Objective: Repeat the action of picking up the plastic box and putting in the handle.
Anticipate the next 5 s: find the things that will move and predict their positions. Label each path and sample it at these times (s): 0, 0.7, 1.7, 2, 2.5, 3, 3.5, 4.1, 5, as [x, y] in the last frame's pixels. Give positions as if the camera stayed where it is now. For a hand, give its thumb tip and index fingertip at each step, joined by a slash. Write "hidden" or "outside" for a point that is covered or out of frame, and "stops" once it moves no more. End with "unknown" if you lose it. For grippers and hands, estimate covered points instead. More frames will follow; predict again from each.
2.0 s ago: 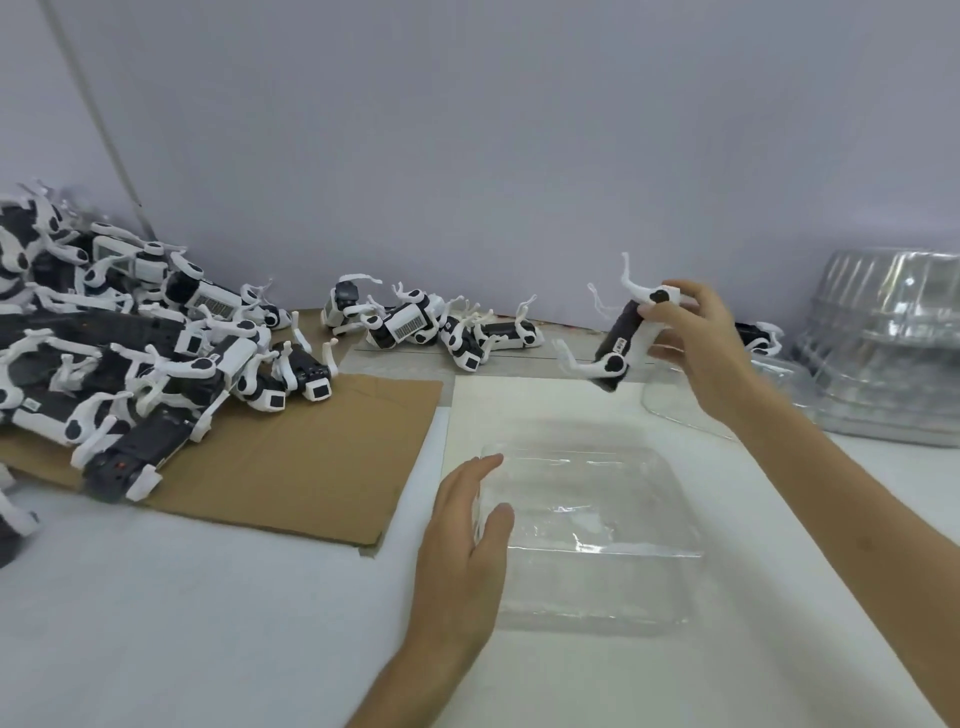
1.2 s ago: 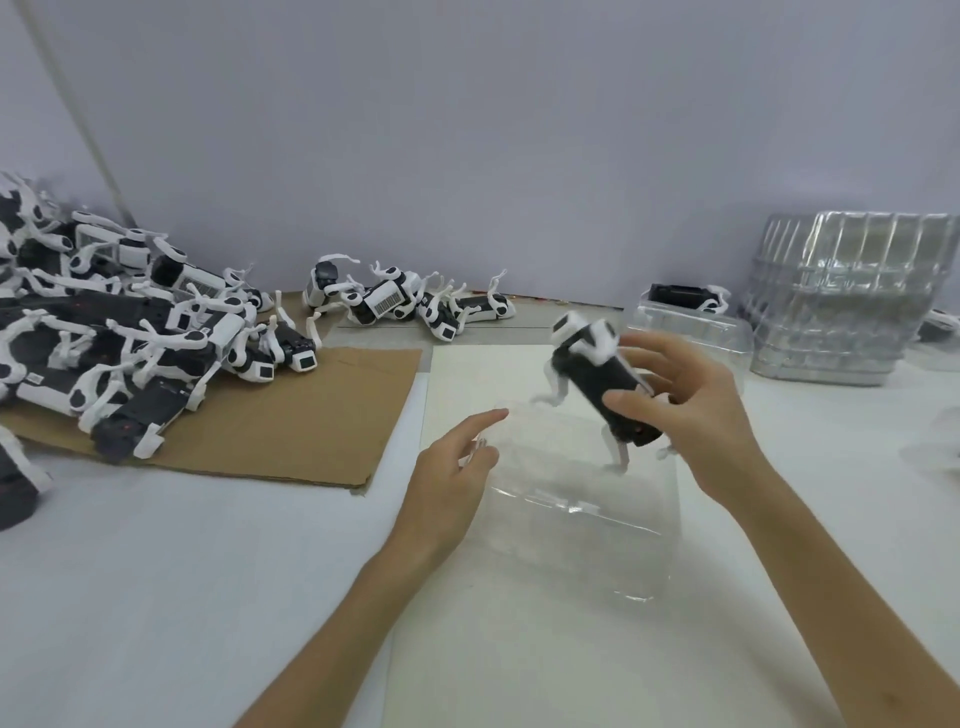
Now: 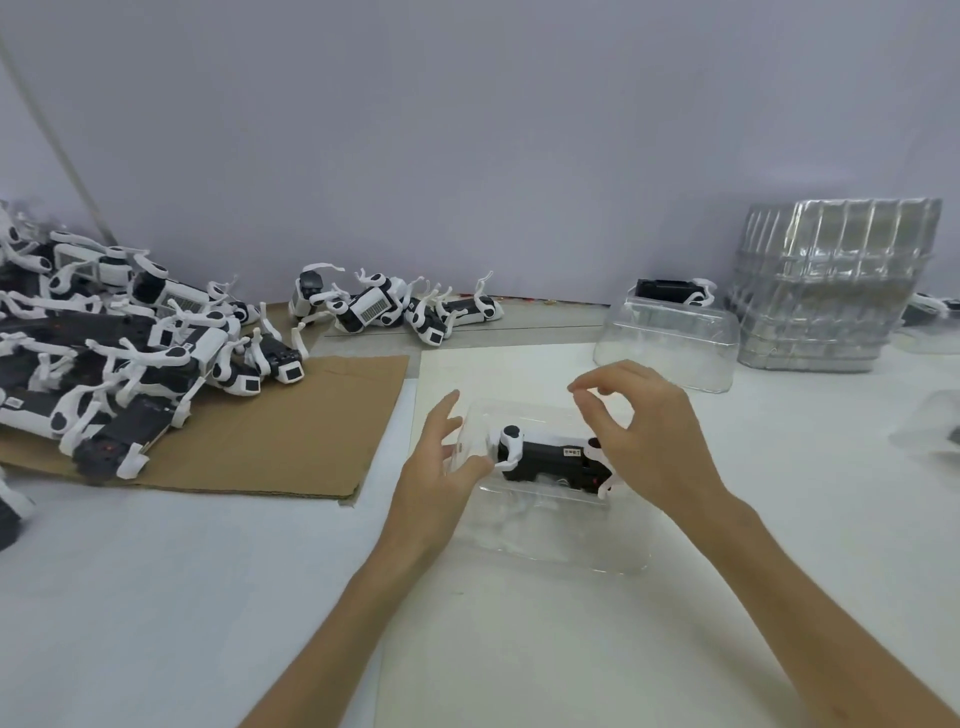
black and white robot dog toy: [552, 461] [519, 402] [527, 469] [507, 449] [517, 440] [538, 417] [503, 417] [528, 452] [654, 450]
clear plastic tray: [552, 492] [519, 412] [528, 501] [509, 476] [517, 447] [547, 421] [502, 423] [522, 482] [684, 475]
left hand: [491, 457]/[468, 389] [482, 441]/[427, 371] [492, 451]/[488, 418] [468, 434]/[464, 407] [498, 454]/[508, 424] [537, 457]/[490, 401] [468, 416]/[448, 390] [458, 431]/[451, 411] [421, 422]/[451, 415]
right hand: [576, 393]/[568, 391] [575, 415]/[584, 332] [580, 414]/[585, 388] [531, 452]/[544, 457] [492, 485]/[524, 470] [537, 453]/[555, 440] [527, 443]/[521, 415] [514, 457]/[494, 422] [475, 399]/[503, 364]

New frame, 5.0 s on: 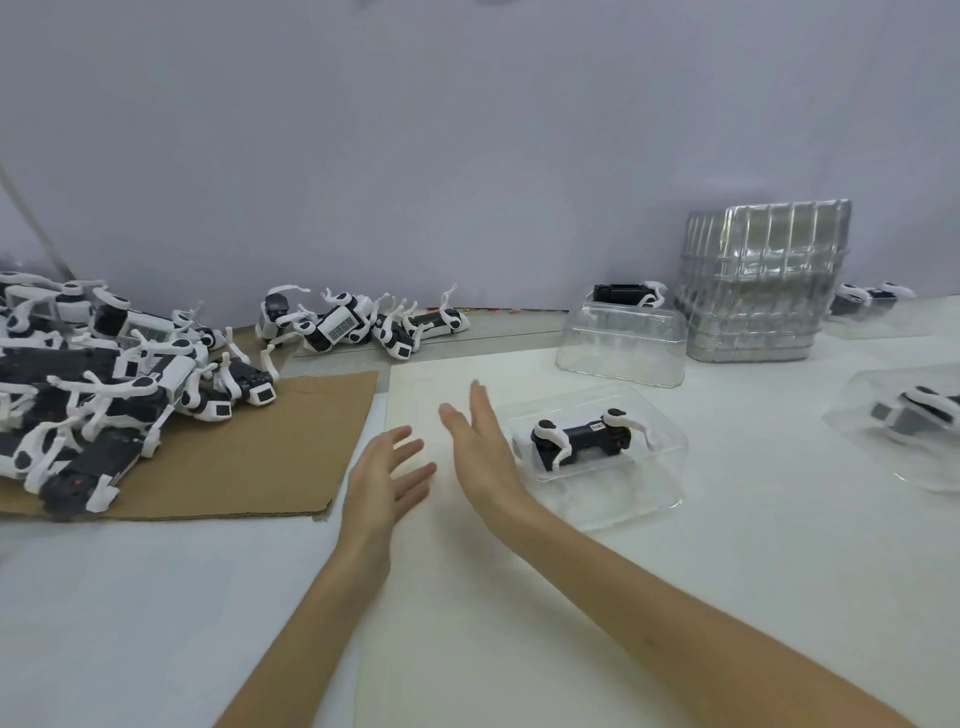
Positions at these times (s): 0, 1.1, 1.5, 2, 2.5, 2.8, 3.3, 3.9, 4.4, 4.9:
black and white robot dog toy: [582, 440] [824, 393] stops
clear plastic tray: [597, 458] [806, 400] stops
clear plastic tray: [622, 344] [622, 344] [599, 350] [465, 395] [468, 407] [465, 408] [457, 406] [457, 403] [464, 399] [435, 383]
left hand: [389, 433]/[417, 425] [396, 445]/[425, 439] [406, 449]/[431, 444] [453, 430]/[471, 433] [450, 430]/[482, 423] [447, 431]/[470, 429] [463, 441]/[487, 430] [463, 444]/[466, 452] [455, 419]/[482, 423] [407, 414]/[419, 424]
right hand: [438, 408]/[465, 373] [603, 367]/[590, 353] [601, 351]/[599, 335] [494, 406]/[496, 387] [491, 416]/[490, 398] [485, 424]/[489, 405] [481, 436]/[486, 400] [462, 450]/[473, 421] [484, 422]/[492, 390] [596, 364]/[600, 339]

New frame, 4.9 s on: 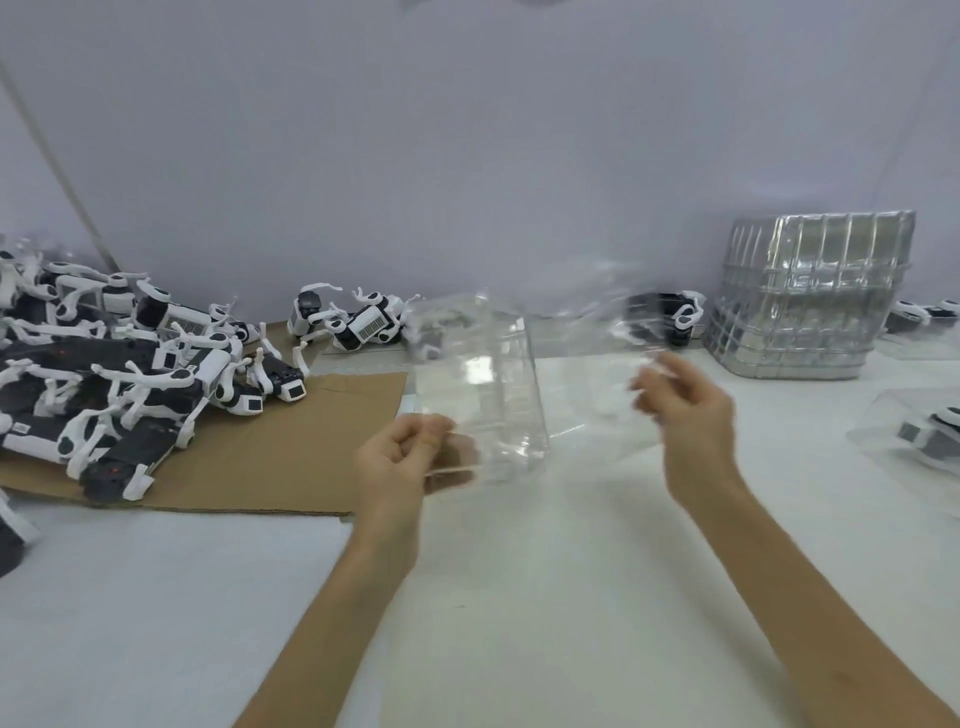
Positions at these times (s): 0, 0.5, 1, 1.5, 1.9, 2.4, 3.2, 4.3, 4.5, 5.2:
clear plastic tray: [477, 390] [437, 403] [486, 401] [489, 408] [495, 393] [393, 409] [406, 403] [482, 473] stops
clear plastic tray: hidden hidden hidden hidden [542, 401] [690, 303] [642, 339] stops
clear plastic tray: [597, 368] [627, 408] [658, 417] stops
black and white robot dog toy: [132, 456] [132, 456] [132, 456] [132, 456] [132, 456] [132, 456] [132, 456] [187, 450] [341, 435] [406, 440]
black and white robot dog toy: [9, 540] [9, 540] [9, 540] [9, 540] [9, 540] [9, 540] [9, 540] [9, 540] [9, 540] outside
bunch of black and white robot dog toys: [161, 378] [161, 378] [161, 378] [161, 378] [161, 378] [161, 378] [161, 378] [223, 361] [343, 347] [410, 368]
left hand: [441, 420]/[453, 430] [405, 412]/[418, 411] [504, 468]/[522, 454] [509, 466]/[497, 477] [492, 435]/[507, 445] [347, 422]/[358, 429] [377, 448]/[379, 444] [233, 398]/[213, 398] [363, 386]/[351, 383] [77, 526]/[73, 519]
right hand: [638, 376]/[643, 350] [652, 425]/[641, 389] [512, 457]/[519, 432] [515, 458]/[518, 431] [553, 414]/[557, 380] [697, 341]/[712, 303] [518, 454]/[523, 398] [531, 490]/[495, 473] [535, 496]/[497, 477] [559, 466]/[534, 456]

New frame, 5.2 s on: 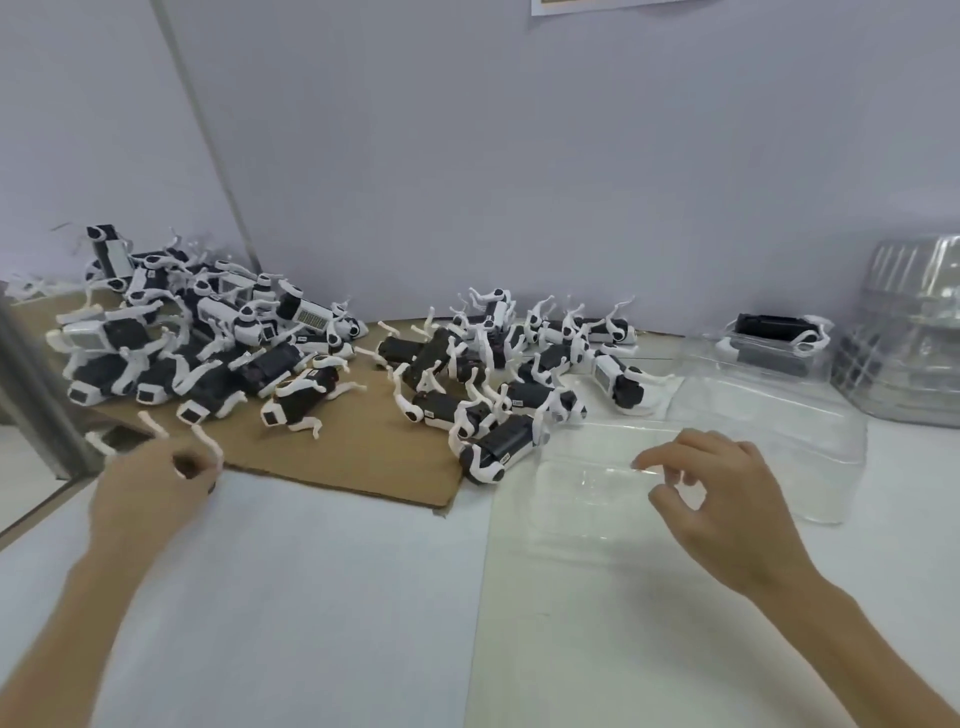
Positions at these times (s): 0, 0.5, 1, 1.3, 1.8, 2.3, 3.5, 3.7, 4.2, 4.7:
clear plastic tray: [600, 488] [600, 488] [600, 488] [628, 550] [633, 561] [633, 561] [615, 534] [620, 532] [620, 524] [604, 468]
black and white robot dog toy: [502, 444] [502, 444] [509, 442] [514, 438] [644, 410] [725, 378] [627, 487] [629, 490] [624, 484] [611, 465]
black and white robot dog toy: [162, 458] [443, 348] [422, 453] stops
left hand: [223, 483]/[221, 476] [445, 358]/[454, 354] [511, 465]/[506, 432] [497, 463]/[477, 460] [599, 476]/[573, 465] [583, 492]/[594, 458] [529, 467]/[569, 469] [554, 466]/[569, 440] [560, 467]/[528, 426] [572, 490]/[531, 402]
right hand: [659, 490]/[632, 476] [655, 492]/[627, 483] [666, 505]/[652, 509] [667, 511]/[653, 533] [635, 457]/[642, 411] [742, 403]/[739, 372] [639, 475]/[630, 458] [646, 461]/[640, 448] [691, 435]/[677, 446] [676, 454]/[680, 389]

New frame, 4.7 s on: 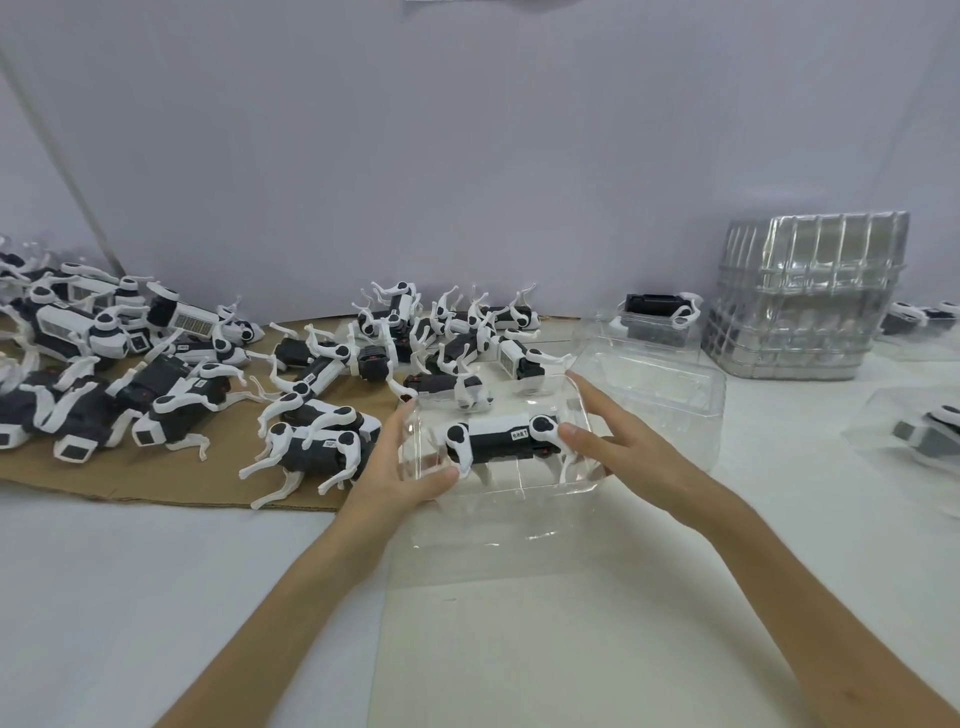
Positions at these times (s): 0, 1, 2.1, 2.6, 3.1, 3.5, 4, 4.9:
clear plastic tray: [499, 446] [496, 433] [486, 427] [487, 425] [492, 453] [506, 498] [639, 504] [840, 500]
black and white robot dog toy: [502, 441] [493, 432] [492, 439] [493, 431] [497, 453] [502, 475] [624, 481] [840, 473]
left hand: [469, 472]/[428, 390] [472, 453]/[416, 380] [493, 467]/[424, 375] [499, 462]/[430, 366] [481, 443]/[430, 395] [434, 431]/[420, 403] [441, 435]/[465, 425] [441, 440]/[460, 434]
right hand: [561, 424]/[564, 363] [540, 424]/[559, 366] [505, 525]/[470, 466] [502, 497]/[475, 455] [539, 435]/[515, 421] [509, 465]/[487, 462] [511, 495]/[477, 451] [670, 476]/[691, 420]

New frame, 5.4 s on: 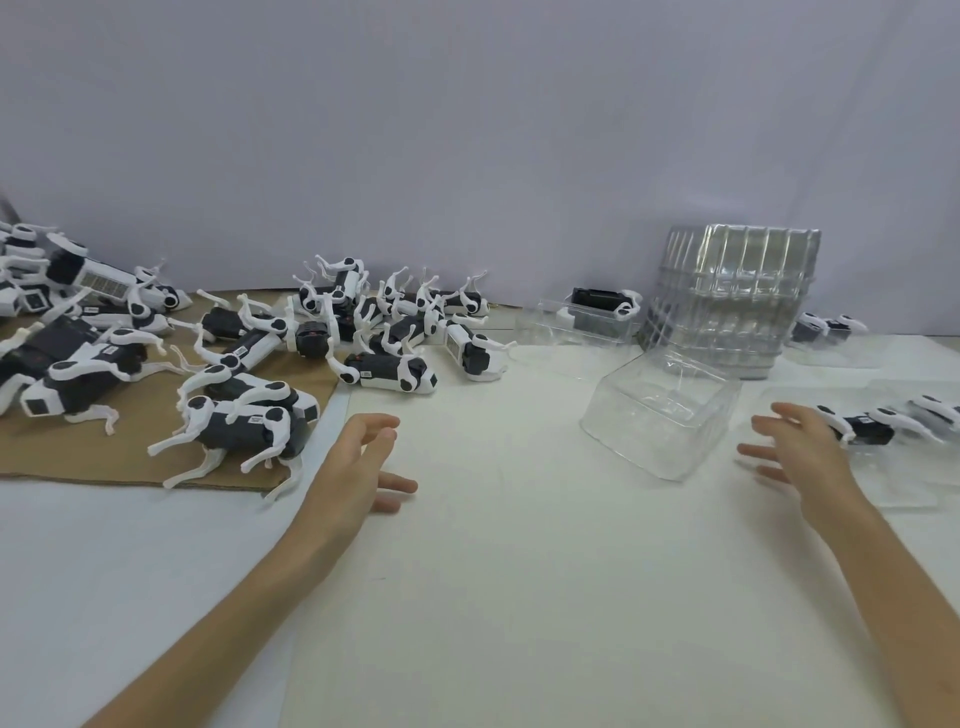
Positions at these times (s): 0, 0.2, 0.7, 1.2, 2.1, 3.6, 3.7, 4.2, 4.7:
clear plastic tray: [870, 455] [786, 430] stops
clear plastic tray: [660, 413] [660, 413] [519, 391] [394, 400] [403, 381] [380, 378] [381, 378] [348, 354] [383, 384]
clear plastic tray: hidden hidden hidden hidden hidden hidden hidden [458, 395] [520, 346]
black and white robot dog toy: [858, 429] [803, 423] stops
left hand: [385, 427]/[403, 419] [385, 429]/[403, 421] [426, 454]/[426, 447] [394, 415]/[417, 413] [426, 441]/[443, 452] [424, 436]/[437, 437] [425, 436]/[437, 438] [413, 409]/[427, 428] [374, 408]/[387, 436]
right hand: [755, 425]/[762, 406] [760, 425]/[727, 362] [523, 410]/[514, 380] [469, 430]/[471, 383] [431, 453]/[453, 433] [426, 456]/[442, 416] [426, 456]/[442, 416] [466, 420]/[469, 387] [562, 363]/[569, 324]

